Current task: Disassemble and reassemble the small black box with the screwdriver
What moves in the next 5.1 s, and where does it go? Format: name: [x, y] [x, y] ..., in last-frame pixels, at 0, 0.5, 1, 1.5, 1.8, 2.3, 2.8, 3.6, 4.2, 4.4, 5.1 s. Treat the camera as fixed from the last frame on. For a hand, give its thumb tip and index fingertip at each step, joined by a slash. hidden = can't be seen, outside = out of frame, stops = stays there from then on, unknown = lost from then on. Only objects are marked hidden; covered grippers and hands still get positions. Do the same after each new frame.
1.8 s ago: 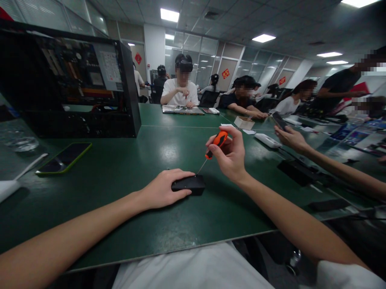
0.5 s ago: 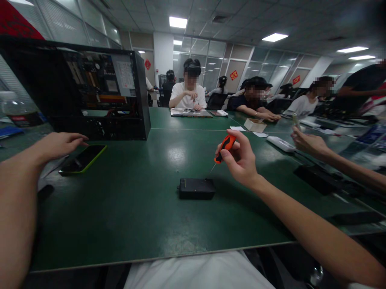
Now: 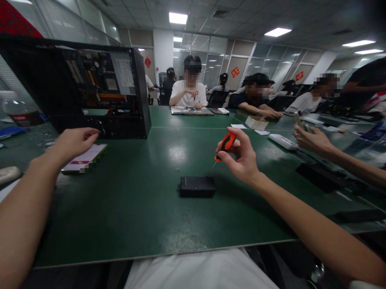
orange and black screwdriver: [224, 149] [220, 151] [219, 148] [215, 156] [214, 157] [216, 162] [216, 161] [229, 154] [227, 155] stops
left hand: [100, 135]/[100, 133] [200, 194]/[202, 175] [203, 192]/[204, 178] [201, 194]/[201, 180] [201, 194]/[201, 180] [201, 194]/[201, 180] [201, 195]/[202, 179] [195, 190]/[198, 180] stops
right hand: [218, 154]/[225, 130] [211, 160]/[220, 130] [210, 159]/[222, 129] [211, 165]/[221, 134] [210, 164]/[220, 134] [213, 168]/[222, 141] [211, 168]/[221, 135] [225, 154]/[233, 141] [225, 152]/[229, 141] stops

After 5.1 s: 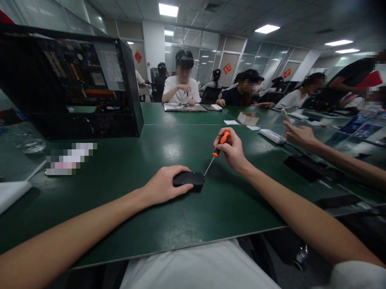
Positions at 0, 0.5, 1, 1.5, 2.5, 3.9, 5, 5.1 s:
orange and black screwdriver: [218, 149] [216, 148] [209, 155] [204, 162] [210, 151] [199, 157] [204, 150] [202, 147]
flat black box lid: [189, 178] [189, 177] [188, 177] [189, 179] [188, 174] [188, 173] [179, 158] [174, 162]
left hand: [192, 186]/[192, 174] [192, 187]/[192, 175] [191, 185]/[191, 173] [193, 188]/[193, 175] [181, 183]/[182, 170] [182, 182]/[183, 168] [172, 157]/[172, 167] [170, 156]/[169, 166]
right hand: [217, 146]/[221, 136] [213, 146]/[216, 137] [204, 146]/[207, 145] [197, 152]/[196, 154] [208, 140]/[213, 145] [200, 148]/[202, 151] [202, 147]/[205, 147] [201, 149]/[205, 148]

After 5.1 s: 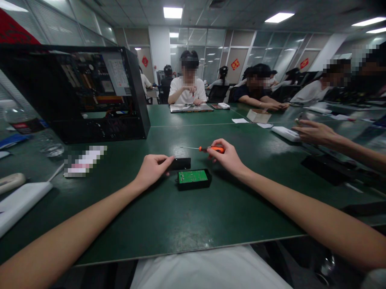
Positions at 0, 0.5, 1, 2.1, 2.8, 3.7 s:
orange and black screwdriver: [206, 149] [197, 163] hidden [195, 164] [195, 164] [187, 181]
small black box with green circuit board: [194, 180] [194, 180] [192, 181] hidden [284, 144] [284, 144]
flat black box lid: [179, 164] [179, 168] [176, 166] [181, 170] [204, 161] [281, 141]
left hand: [175, 158]/[174, 168] [173, 164]/[173, 165] [171, 158]/[172, 158] [176, 159]/[177, 160] [185, 171]/[187, 166] [186, 184]/[194, 182]
right hand: [206, 151]/[211, 149] [201, 164]/[202, 165] [192, 187]/[187, 171] unknown

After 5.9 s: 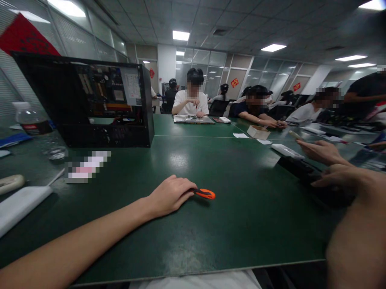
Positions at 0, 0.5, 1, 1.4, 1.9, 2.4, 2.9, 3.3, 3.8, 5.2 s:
orange and black screwdriver: [199, 193] [196, 172] [208, 171] [243, 163] [241, 167] [237, 165] [229, 162] [227, 156] [228, 156] [227, 173]
small black box with green circuit board: [330, 193] [210, 197] [210, 195] [208, 198] stops
flat black box lid: [332, 189] [210, 192] [210, 191] [208, 193] stops
left hand: [193, 194]/[197, 191] [188, 178]/[192, 172] [195, 184]/[199, 170] [205, 201]/[206, 190] stops
right hand: [279, 149]/[278, 146] [215, 202]/[214, 191] [205, 167]/[204, 168] [246, 140]/[242, 152] [241, 150]/[238, 159] [227, 154]/[235, 141] [227, 154]/[229, 133] [219, 157]/[221, 136] [218, 160]/[219, 135] [217, 176]/[225, 144]

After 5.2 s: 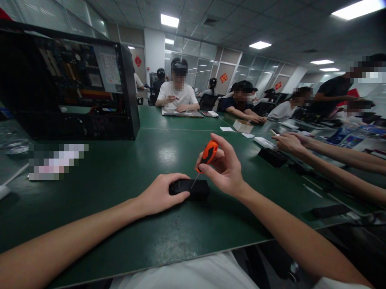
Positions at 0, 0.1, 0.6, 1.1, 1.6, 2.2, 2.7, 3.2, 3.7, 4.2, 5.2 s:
orange and black screwdriver: [204, 161] [204, 160] [208, 163] [214, 156] [215, 157] [210, 157] [200, 167] [198, 172] [195, 174] [195, 169] [195, 164]
small black box with green circuit board: [191, 190] [191, 190] [190, 190] [185, 192] [185, 190] [185, 190] [184, 189] [185, 189] [186, 191] [183, 189] [182, 186]
flat black box lid: [191, 186] [191, 186] [190, 186] [185, 188] [186, 186] [185, 186] [185, 185] [185, 185] [187, 186] [184, 184] [182, 182]
left hand: [188, 194]/[191, 182] [188, 194]/[191, 182] [188, 194]/[192, 183] [182, 195]/[188, 181] [189, 193]/[189, 183] [188, 193]/[189, 182] [188, 192]/[190, 182] [189, 192]/[189, 182] [190, 194]/[191, 182] [182, 194]/[185, 180] [183, 191]/[183, 179]
right hand: [200, 168]/[208, 135] [199, 168]/[207, 136] [203, 170]/[210, 139] [211, 154]/[216, 138] [212, 150]/[214, 138] [207, 150]/[207, 141] [192, 160]/[194, 155] [189, 162]/[190, 159] [186, 166]/[185, 161] [190, 158]/[192, 156] [194, 153]/[198, 153]

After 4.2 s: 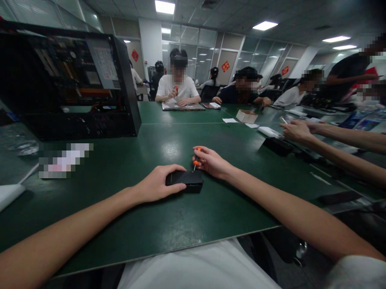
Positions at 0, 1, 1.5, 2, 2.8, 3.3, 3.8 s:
orange and black screwdriver: [197, 161] [197, 157] [191, 161] [195, 152] [193, 170] stops
small black box with green circuit board: [186, 181] [185, 179] [184, 178] [183, 179] [182, 179] [245, 140] hidden
flat black box lid: [186, 177] [185, 175] [184, 174] [166, 153] [164, 165] [175, 181] [182, 177]
left hand: [185, 186]/[188, 173] [186, 183]/[185, 172] [185, 181]/[186, 168] [164, 148]/[164, 161] [170, 167]/[167, 168] [176, 170]/[171, 174] [183, 170]/[182, 173]
right hand: [192, 151]/[193, 149] [196, 146]/[200, 145] [192, 153]/[196, 153] [194, 151]/[201, 150] [181, 188]/[175, 172] [242, 144]/[242, 134] unknown

